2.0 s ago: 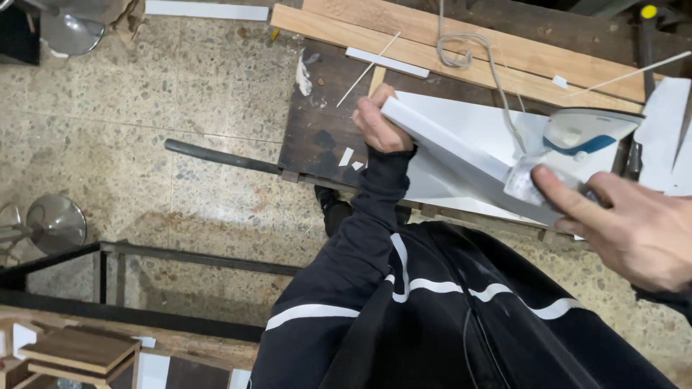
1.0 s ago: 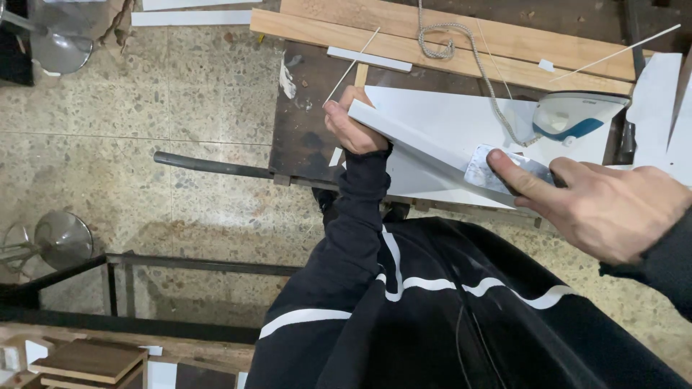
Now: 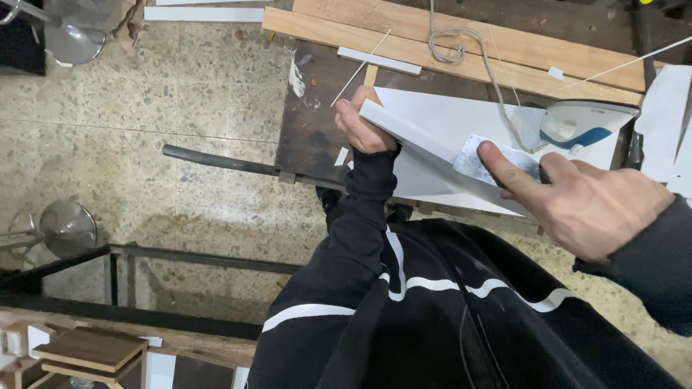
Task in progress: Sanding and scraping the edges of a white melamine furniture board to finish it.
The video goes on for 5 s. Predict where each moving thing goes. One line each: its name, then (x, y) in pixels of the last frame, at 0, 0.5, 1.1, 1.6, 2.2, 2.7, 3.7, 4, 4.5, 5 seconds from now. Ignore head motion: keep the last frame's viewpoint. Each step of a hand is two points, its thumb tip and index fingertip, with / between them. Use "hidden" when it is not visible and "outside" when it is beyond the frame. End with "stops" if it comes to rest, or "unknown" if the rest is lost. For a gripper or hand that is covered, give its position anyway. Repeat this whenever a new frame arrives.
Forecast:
metal scraper with wooden handle: (500, 162) (487, 157) (490, 155) (484, 151) (476, 142) (472, 143) (456, 132) (451, 128) (439, 121) (425, 110)
left hand: (345, 100)/(374, 119) (350, 98)/(373, 118) (355, 101)/(375, 119) (353, 101)/(377, 120) (357, 102)/(380, 117) (356, 101)/(377, 117) (354, 102)/(382, 117) (355, 102)/(385, 115) (360, 102)/(383, 111) (354, 100)/(386, 103)
right hand: (523, 205)/(491, 154) (512, 200)/(484, 143) (517, 202)/(480, 143) (519, 192)/(476, 138) (514, 197)/(469, 135) (509, 190)/(467, 133) (493, 175)/(452, 125) (491, 169)/(447, 120) (476, 159)/(432, 114) (448, 140)/(417, 94)

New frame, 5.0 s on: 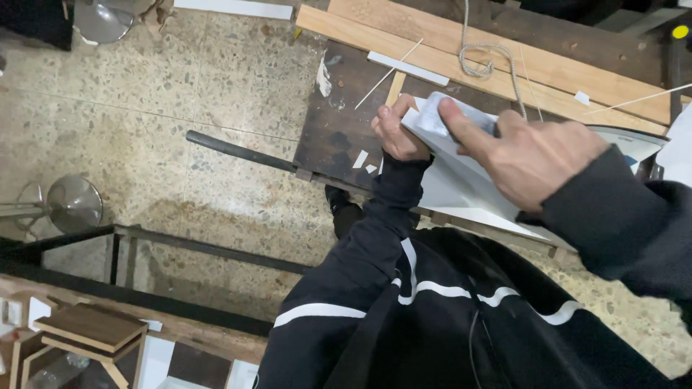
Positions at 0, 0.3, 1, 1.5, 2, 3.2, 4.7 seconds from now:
white melamine board: (476, 178) (508, 188) (505, 184) (532, 202) (530, 198) (565, 210) (531, 208)
metal scraper with wooden handle: (460, 120) (563, 27) (624, 234) (446, 195) outside (474, 205) (528, 188)
left hand: (389, 103)/(419, 109) (386, 105)/(414, 118) (445, 122)/(436, 98) (447, 126)/(449, 113) (455, 125)/(455, 122) (451, 144)/(472, 139) (484, 181)/(491, 162)
right hand: (480, 152)/(453, 103) (561, 82)/outside (593, 254)/(643, 214) (455, 228)/(475, 181) (661, 370)/outside (463, 237)/(510, 191) (543, 227)/(533, 174)

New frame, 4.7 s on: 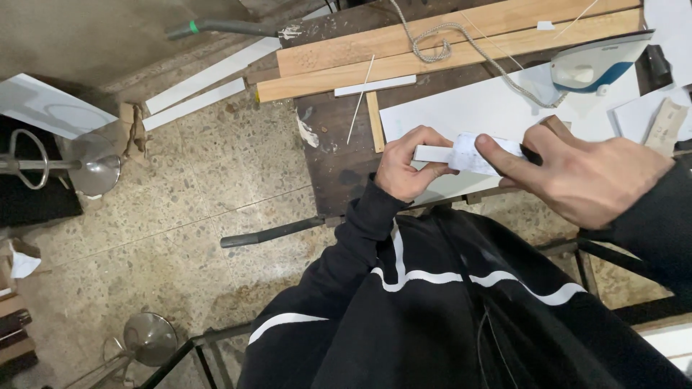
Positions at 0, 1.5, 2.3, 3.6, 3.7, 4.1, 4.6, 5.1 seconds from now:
white melamine board: (503, 173) (502, 166) (492, 157) (490, 157) (489, 160) (487, 159) stops
metal scraper with wooden handle: (492, 156) (496, 148) (481, 140) (482, 137) (491, 145) (475, 141) (468, 143) (467, 140)
right hand: (524, 185)/(490, 142) (533, 171)/(488, 133) (527, 161)/(477, 127) (527, 162)/(482, 126) (525, 164)/(475, 125) (518, 165)/(473, 131) (511, 169)/(463, 133) (512, 162)/(463, 127)

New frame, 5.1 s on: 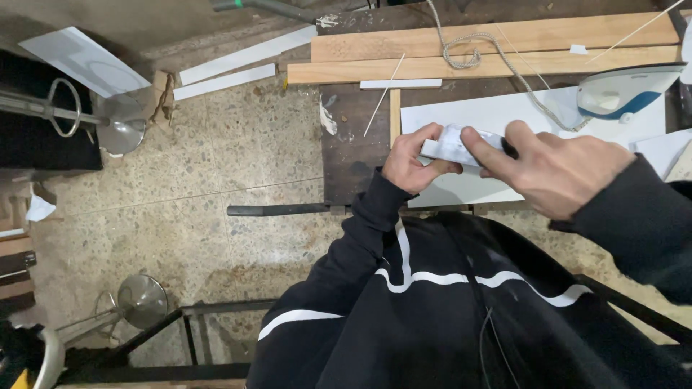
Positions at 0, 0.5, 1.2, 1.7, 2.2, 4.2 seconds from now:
white melamine board: (492, 165) (516, 176) (496, 168) (491, 171) (506, 168) (541, 165)
metal scraper with wooden handle: (478, 146) (511, 122) (465, 137) (463, 138) (524, 153) outside
left hand: (454, 167)/(447, 149) (455, 168)/(449, 149) (460, 162)/(451, 132) (458, 162)/(449, 133) (454, 159)/(445, 143) (448, 152)/(441, 136)
right hand: (520, 173)/(476, 132) (541, 156)/(519, 106) (503, 156)/(457, 125) (499, 164)/(451, 127) (555, 190)/(520, 148) outside

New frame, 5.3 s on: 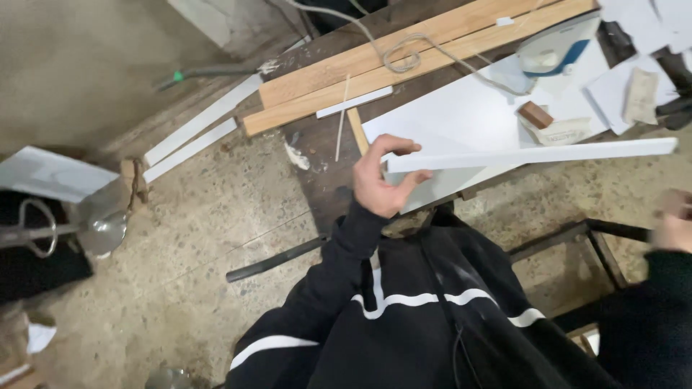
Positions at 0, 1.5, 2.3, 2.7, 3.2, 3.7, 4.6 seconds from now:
white melamine board: (514, 158) (485, 143) (491, 139) (478, 147) (478, 140) (486, 155) (490, 152)
brown wooden block with sandpaper: (535, 116) (559, 100) (566, 96) outside (655, 120) (605, 132) (561, 134)
left hand: (430, 169)/(412, 145) (391, 159)/(387, 140) (420, 160)/(379, 126) (406, 162)/(375, 125) (416, 159)/(413, 138) (421, 169)/(418, 150) (430, 171)/(425, 149)
right hand: (637, 212)/(659, 203) (566, 124)/(575, 107) (549, 116)/(563, 106) outside (627, 156)/(643, 148) (585, 162)/(593, 160) (575, 167)/(574, 171)

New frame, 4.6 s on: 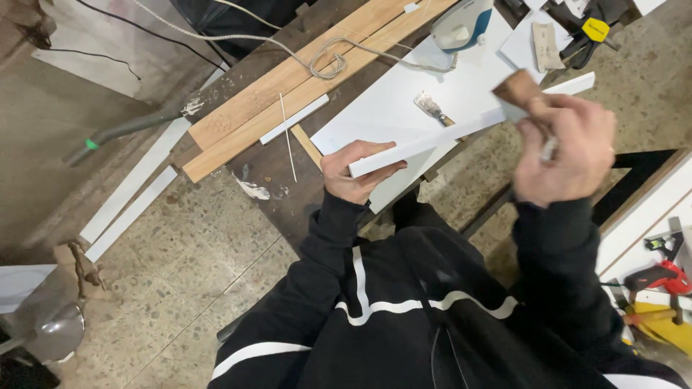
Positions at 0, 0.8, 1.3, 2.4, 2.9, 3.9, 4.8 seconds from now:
white melamine board: (454, 130) (457, 141) (456, 142) (456, 145) (461, 148) (463, 145) (462, 140)
brown wooden block with sandpaper: (522, 94) (562, 114) (556, 123) (524, 134) (516, 138) (607, 116) (435, 184)
left hand: (402, 164)/(391, 144) (402, 175)/(393, 156) (407, 180)/(396, 164) (411, 186)/(400, 170) stops
right hand: (536, 121)/(537, 125) (573, 151)/(580, 142) (571, 152)/(573, 158) (530, 161)/(540, 159) (528, 158)/(534, 165) (603, 156)/(611, 148) (463, 186)/(445, 170)

